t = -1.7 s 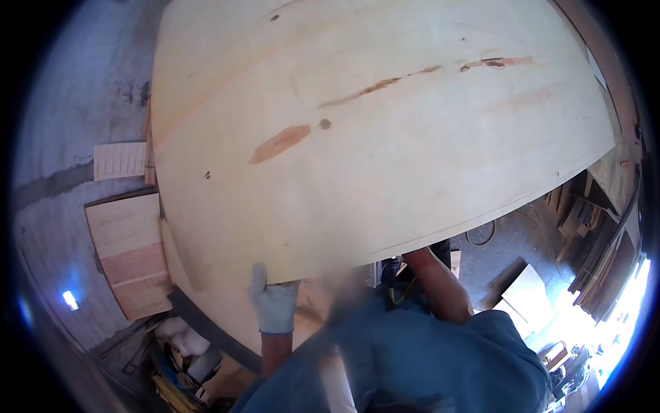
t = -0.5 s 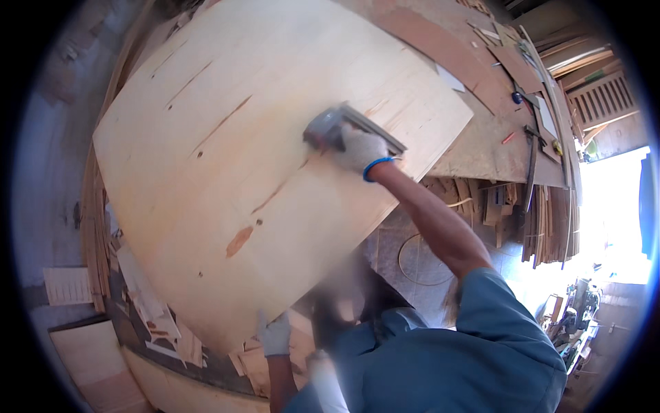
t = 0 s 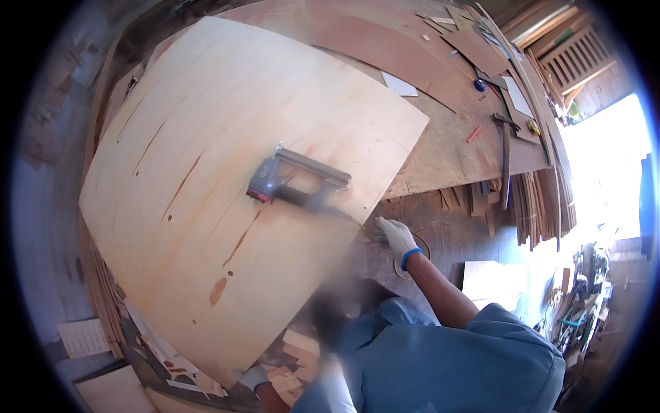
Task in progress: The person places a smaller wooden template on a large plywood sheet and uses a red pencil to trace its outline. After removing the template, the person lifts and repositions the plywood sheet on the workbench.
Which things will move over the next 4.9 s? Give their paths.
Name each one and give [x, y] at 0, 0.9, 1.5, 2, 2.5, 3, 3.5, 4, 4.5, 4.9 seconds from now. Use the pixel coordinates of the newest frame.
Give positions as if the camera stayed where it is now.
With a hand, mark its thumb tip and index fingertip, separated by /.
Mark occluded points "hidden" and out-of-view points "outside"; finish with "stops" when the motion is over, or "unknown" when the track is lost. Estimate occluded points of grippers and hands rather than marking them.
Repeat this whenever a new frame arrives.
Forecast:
large pale plywood sheet: [232, 170] [246, 144] [232, 150] [241, 149] [270, 113] [359, 51] stops
long brown wooden board: [387, 52] [387, 52] [400, 58] [398, 65] [471, 44] [523, 111] [533, 129] [538, 118] stops
square brown notched template: [476, 51] [476, 51] [476, 51] [476, 51] [476, 51] [476, 51] [485, 54] [499, 55] [362, 87] [247, 244]
red pencil: [473, 134] [473, 134] [473, 134] [473, 134] [473, 134] [473, 134] [473, 134] [473, 134] [462, 137] [458, 131]
left hand: [233, 367]/[235, 358] [268, 345]/[273, 338] [267, 338]/[272, 325] [276, 337]/[281, 325] [341, 247]/[352, 252] [444, 101]/[444, 102] [455, 50]/[456, 58] [468, 38]/[467, 39] [342, 159]/[339, 155] [250, 309]/[249, 299]
right hand: [377, 223]/[376, 225] [393, 142]/[387, 149] [443, 71]/[446, 73] [440, 61]/[446, 70] [508, 34]/[511, 42] [561, 138]/[562, 150] [557, 162]/[554, 173] [479, 127]/[479, 124] [468, 141]/[472, 141] [456, 138]/[456, 138]

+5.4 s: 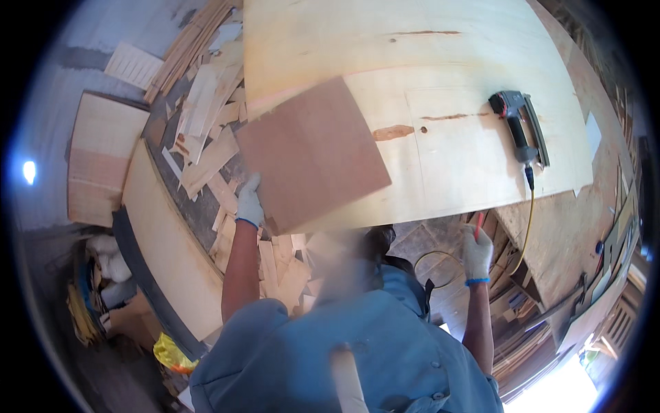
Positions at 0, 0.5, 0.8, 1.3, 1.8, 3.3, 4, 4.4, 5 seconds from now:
square brown notched template: [312, 155] [325, 164] [321, 161] [318, 155] [307, 162] [298, 188] [303, 198] [306, 194] [308, 204]
red pencil: [478, 226] [413, 270] [395, 268] [353, 239] [343, 242] [277, 232] [246, 232] stops
left hand: [257, 174]/[265, 169] [267, 174]/[277, 172] [262, 168]/[273, 171] [254, 140]/[266, 127] [253, 138]/[269, 131] [247, 99]/[267, 98] [251, 112]/[268, 120] [251, 110]/[271, 115] [252, 119]/[269, 126]
right hand: [467, 231]/[462, 227] [401, 268]/[394, 271] [383, 266]/[375, 269] [341, 232]/[340, 229] [335, 231]/[336, 227] [274, 230]/[285, 226] [262, 227]/[273, 231] stops

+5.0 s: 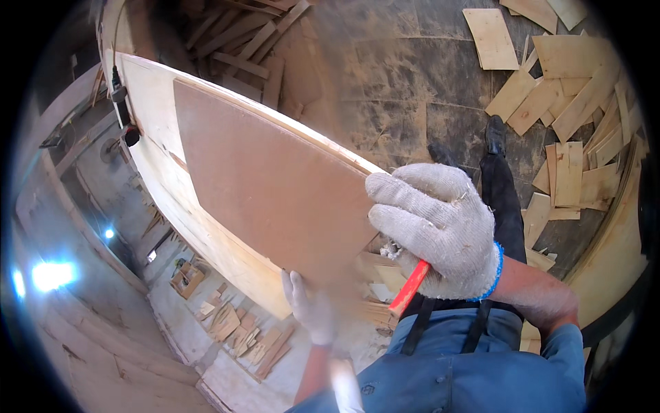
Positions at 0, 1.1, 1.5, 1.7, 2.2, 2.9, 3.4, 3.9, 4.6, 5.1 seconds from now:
square brown notched template: [273, 181] [276, 170] [301, 183] [303, 185] [301, 188] [280, 173] [286, 164] [294, 154] [270, 184] hidden
red pencil: [409, 288] [428, 237] [454, 176] [463, 163] [455, 169] [447, 175] [410, 208] [444, 100] [459, 63] [462, 55]
left hand: [320, 288]/[295, 274] [317, 283]/[292, 265] [328, 279]/[297, 264] [324, 277]/[295, 264] [324, 274]/[296, 264] [314, 281]/[289, 271] [226, 138]/[203, 131] [230, 146]/[209, 137] [491, 185]/[491, 170] [472, 66]/[461, 65]
right hand: [398, 242]/[388, 218] [415, 217]/[389, 204] [413, 199]/[390, 188] [419, 187]/[392, 179] [412, 195]/[393, 181] [427, 190]/[401, 179] [422, 192]/[407, 175] [485, 128]/[470, 126] [486, 210]/[481, 210] [545, 193]/[532, 203]

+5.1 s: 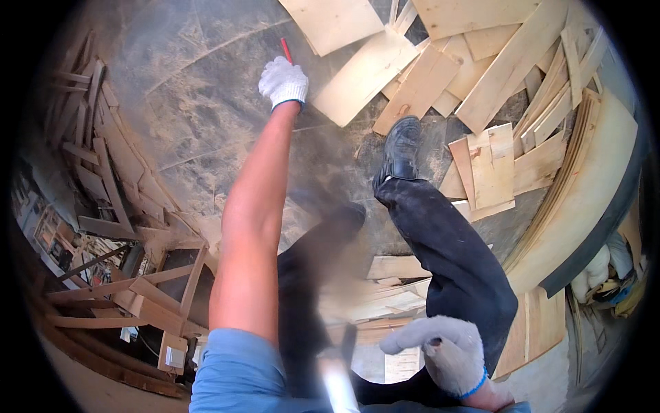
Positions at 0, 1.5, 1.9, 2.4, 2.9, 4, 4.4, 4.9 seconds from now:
square brown notched template: hidden [83, 366] [83, 366] [80, 365] [90, 368] [90, 354] [92, 353] [92, 342]
red pencil: [286, 51] hidden [64, 328] [70, 336] [76, 343] hidden hidden hidden
left hand: [296, 64]/[281, 69] [82, 382]/[76, 378] [84, 381]/[76, 376] [84, 380]/[77, 375] [85, 380]/[78, 376] [86, 376]/[76, 374] [86, 380]/[78, 376] [85, 378]/[77, 371]

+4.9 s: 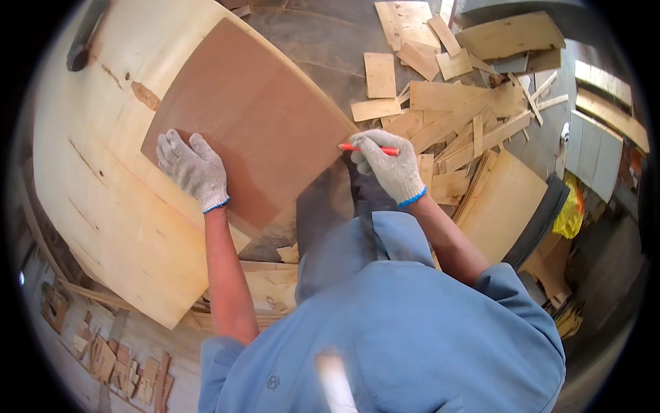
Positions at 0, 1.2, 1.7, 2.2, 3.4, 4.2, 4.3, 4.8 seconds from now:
square brown notched template: [247, 122] [259, 118] [263, 107] [275, 99] [244, 108] [266, 52] [261, 41] hidden
red pencil: [369, 149] [302, 244] hidden hidden [356, 215] [463, 33] outside hidden
left hand: [195, 136]/[172, 132] [202, 129]/[173, 127] [212, 140]/[188, 133] [215, 132]/[205, 122] [225, 190]/[200, 185] [255, 141]/[237, 136] [245, 133]/[231, 128] [283, 155]/[266, 160]
right hand: [362, 144]/[353, 148] [293, 228]/[284, 217] [175, 182]/[168, 169] [152, 165]/[156, 159] [362, 119]/[361, 111] [392, 31]/[389, 43] [388, 5]/[385, 15] unknown

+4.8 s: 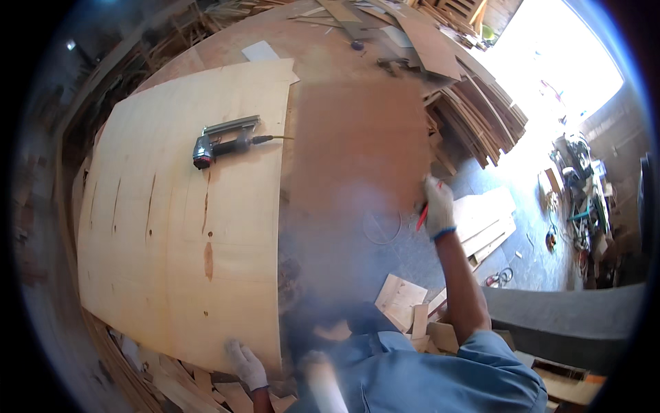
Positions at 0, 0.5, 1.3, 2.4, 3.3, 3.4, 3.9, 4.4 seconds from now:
large pale plywood sheet: [180, 212] [186, 208] [192, 244] [222, 258] [223, 293] [221, 284] [193, 204] [195, 205]
grey pneumatic nail gun: [223, 142] [223, 142] [214, 146] [307, 305] [310, 347] [307, 340] [342, 175] [325, 106]
square brown notched template: [359, 150] [386, 58] stops
red pencil: [423, 215] [359, 124] hidden hidden hidden hidden [295, 40] [295, 40]
left hand: [243, 349]/[234, 342] [241, 373]/[244, 366] [252, 375]/[253, 369] [269, 384]/[273, 377] [277, 394]/[281, 386] [276, 392]/[280, 384] [268, 385]/[275, 377] [271, 383]/[271, 378]
right hand: [428, 177]/[424, 187] [370, 103]/[364, 115] [225, 155]/[226, 140] [290, 277]/[290, 285] [293, 295]/[295, 301] [292, 292]/[294, 297] [350, 182]/[349, 184] [323, 125]/[329, 106]

